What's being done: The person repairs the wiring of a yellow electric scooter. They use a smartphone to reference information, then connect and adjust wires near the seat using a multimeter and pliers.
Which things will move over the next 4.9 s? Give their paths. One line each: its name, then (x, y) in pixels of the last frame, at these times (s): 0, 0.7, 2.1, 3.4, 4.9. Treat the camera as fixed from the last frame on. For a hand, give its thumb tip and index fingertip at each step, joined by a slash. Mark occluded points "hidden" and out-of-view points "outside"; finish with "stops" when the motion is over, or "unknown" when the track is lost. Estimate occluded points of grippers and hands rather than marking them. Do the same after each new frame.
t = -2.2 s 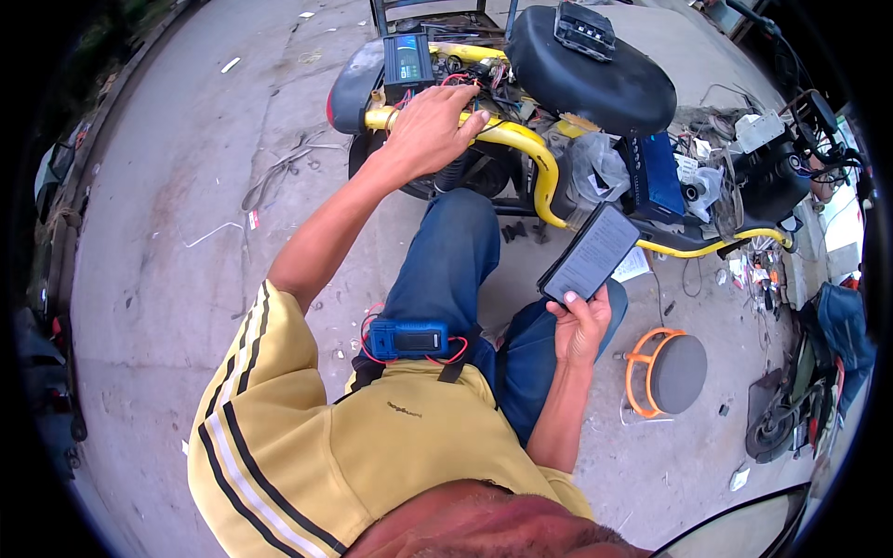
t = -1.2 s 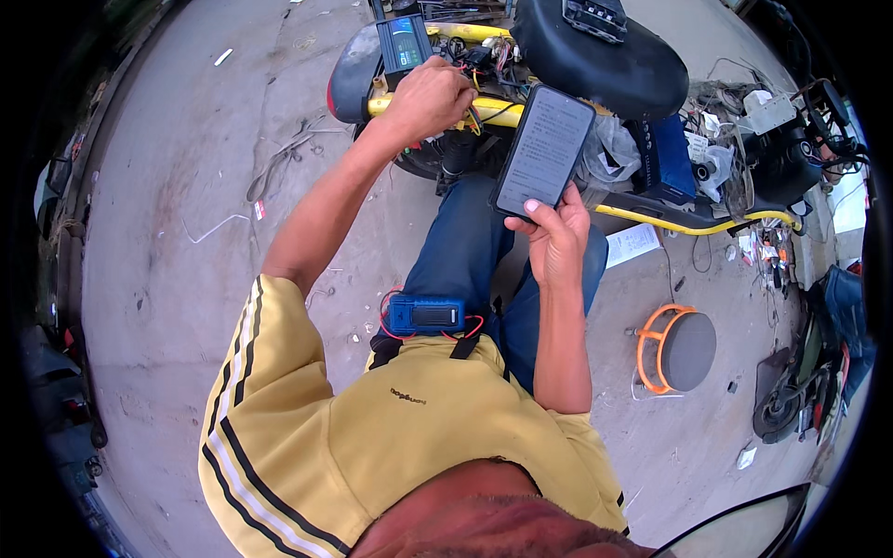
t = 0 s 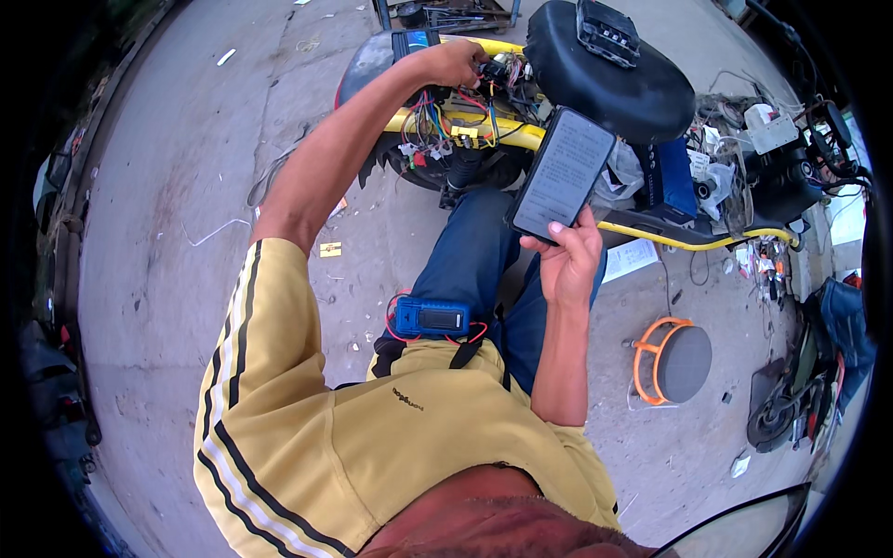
black smartphone in flip case: (562, 177) (565, 182) (571, 184) (574, 194) (572, 196)
left hand: (478, 84)/(485, 60) (467, 78)/(473, 60) (455, 88)/(476, 82) (459, 21)/(460, 14) (463, 34)/(461, 36)
right hand: (556, 224)/(560, 191) (558, 230)/(562, 197) (563, 233)/(568, 199) (566, 240)/(569, 206) (564, 243)/(567, 208)

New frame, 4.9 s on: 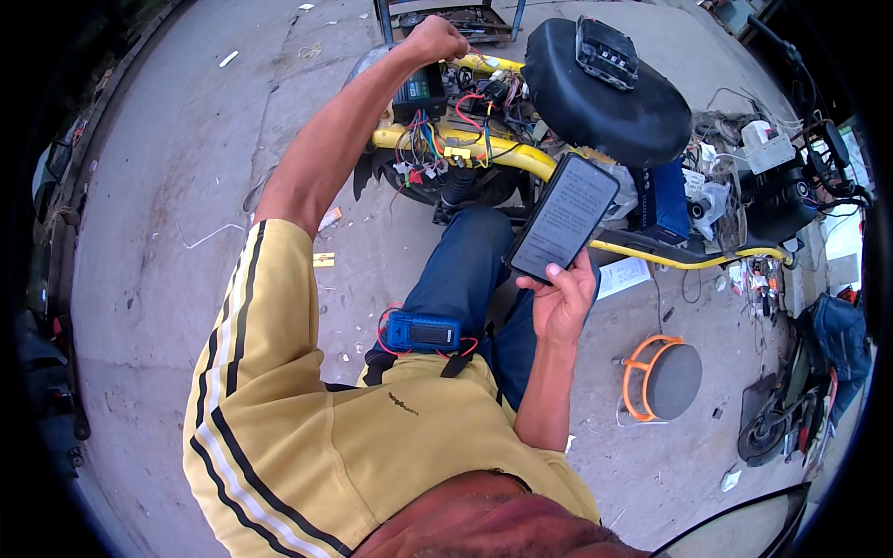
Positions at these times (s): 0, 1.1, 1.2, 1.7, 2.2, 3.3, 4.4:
black smartphone in flip case: (564, 219) (564, 224) (564, 225) (564, 228) (571, 240) (580, 262) (574, 266)
small black wired module: (495, 91) (495, 91) (495, 91) (495, 91) (495, 91) (499, 94) (496, 71)
thin scooter wire: (474, 59) (463, 70) (463, 70) (483, 75) hidden hidden hidden
left hand: (462, 49)/(460, 51) (468, 40)/(465, 48) (471, 40)/(467, 48) (481, 68)/(479, 62) (478, 78)/(476, 69) (480, 107)/(501, 77) (490, 84)/(502, 52)
right hand: (554, 266)/(558, 230) (553, 270)/(558, 236) (554, 271)/(559, 236) (554, 274)/(558, 240) (561, 284)/(566, 250) (571, 299)/(576, 267) (568, 301)/(570, 270)

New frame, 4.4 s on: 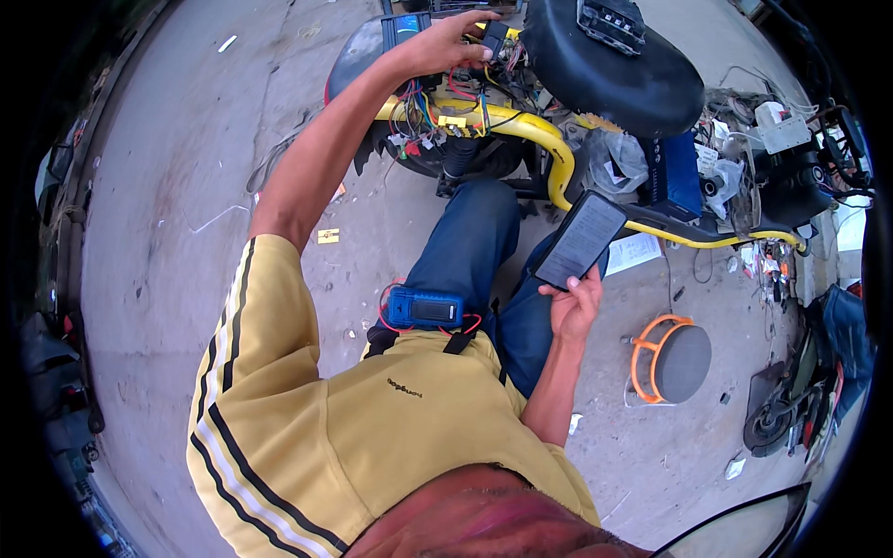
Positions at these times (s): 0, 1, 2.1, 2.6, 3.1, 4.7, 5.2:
black smartphone in flip case: (580, 241) (573, 245) (558, 241) (558, 239) (560, 243) (565, 244) (557, 235)
small black wired module: (494, 38) (486, 59) (495, 76) (479, 57) (474, 57) (488, 39) (480, 41)
left hand: (488, 52)/(500, 20) (476, 83)/(488, 36) (469, 91)/(501, 55) (463, 77)/(487, 40) (457, 80)/(480, 41) (472, 62)/(496, 19) (465, 64)/(488, 22)
right hand: (574, 278)/(577, 245) (570, 282)/(570, 249) (557, 279)/(559, 248) (559, 281)/(559, 247) (560, 283)/(560, 249) (564, 281)/(560, 247) (557, 274)/(553, 239)

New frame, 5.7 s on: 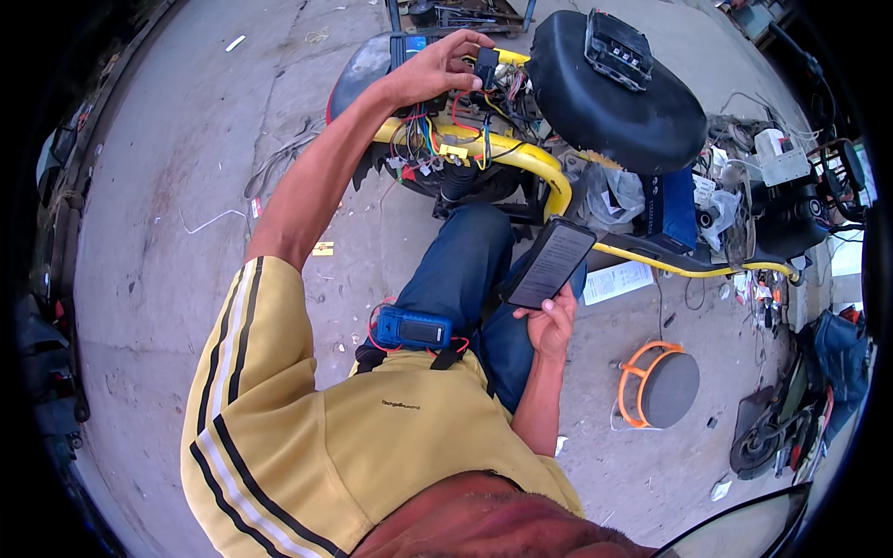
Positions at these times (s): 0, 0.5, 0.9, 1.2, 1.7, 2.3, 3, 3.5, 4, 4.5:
black smartphone in flip case: (550, 264) (548, 265) (550, 265) (552, 266) (552, 267) (552, 266) (553, 265) (552, 265) (547, 255) (550, 236)

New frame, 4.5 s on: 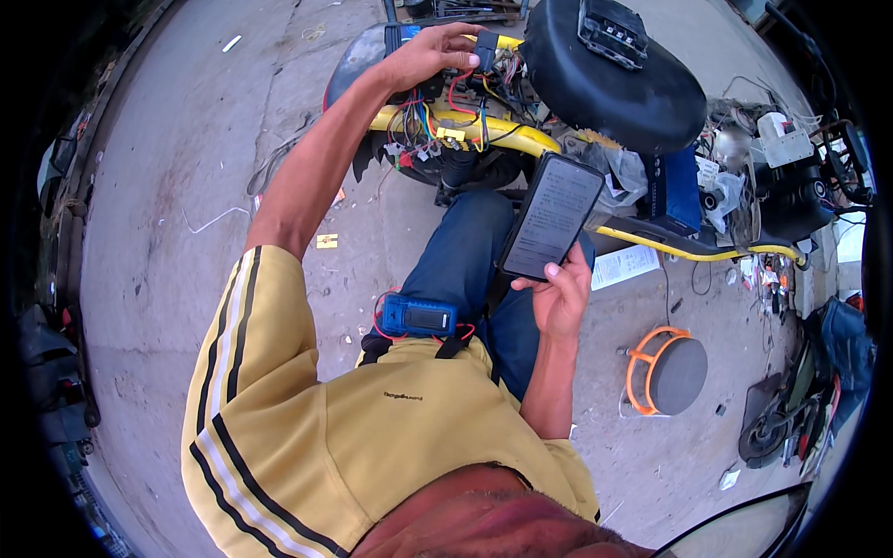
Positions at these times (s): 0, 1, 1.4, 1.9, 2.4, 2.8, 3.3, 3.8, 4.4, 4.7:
black smartphone in flip case: (551, 218) (526, 175) (519, 173) (514, 175) (511, 202) (502, 267) (511, 295) (508, 297) (505, 284) (498, 291)
left hand: (476, 61)/(485, 34) (474, 57)/(484, 29) (478, 58)/(487, 32) (478, 58)/(488, 31) (481, 57)/(491, 33) (478, 71)/(492, 35) (475, 47)/(493, 35) (477, 49)/(487, 45) (483, 67)/(497, 48) (485, 70)/(496, 43)
right hand: (552, 264)/(548, 228) (512, 226)/(523, 188) (497, 222)/(517, 187) (493, 230)/(508, 192) (484, 260)/(505, 219) (464, 331)/(489, 274) (462, 354)/(488, 294) (458, 357)/(483, 300) (455, 347)/(480, 286) (447, 346)/(465, 302)

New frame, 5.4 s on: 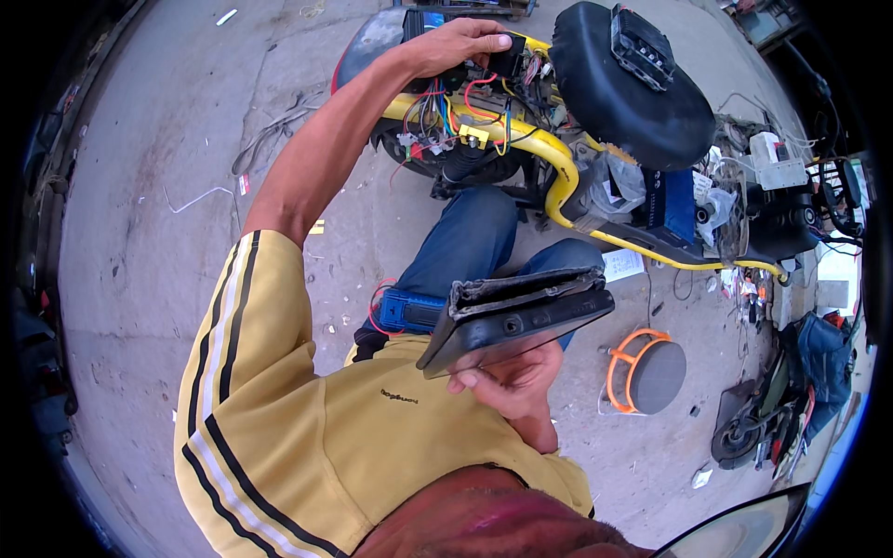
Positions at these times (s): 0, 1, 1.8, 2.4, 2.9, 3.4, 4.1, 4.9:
black smartphone in flip case: (516, 322) (519, 336) (522, 382) (523, 373) (526, 294) (549, 250) (546, 247) (614, 204)
small black wired module: (507, 54) (507, 53) (500, 47) (495, 47) hidden hidden hidden (487, 48)
left hand: (512, 44)/(513, 48) (511, 33)/(514, 44) (508, 36)/(510, 32) (498, 37)/(499, 46) (499, 31)/(495, 42) (500, 27)/(495, 35) (505, 37)/(503, 41) (493, 39)/(501, 34)
right hand: (462, 375)/(490, 313) (466, 379)/(492, 320) (466, 394)/(499, 350) (471, 398)/(501, 358) (499, 356)/(512, 291) (565, 272)/(546, 258) (562, 271)/(543, 252) (627, 227)/(611, 213)

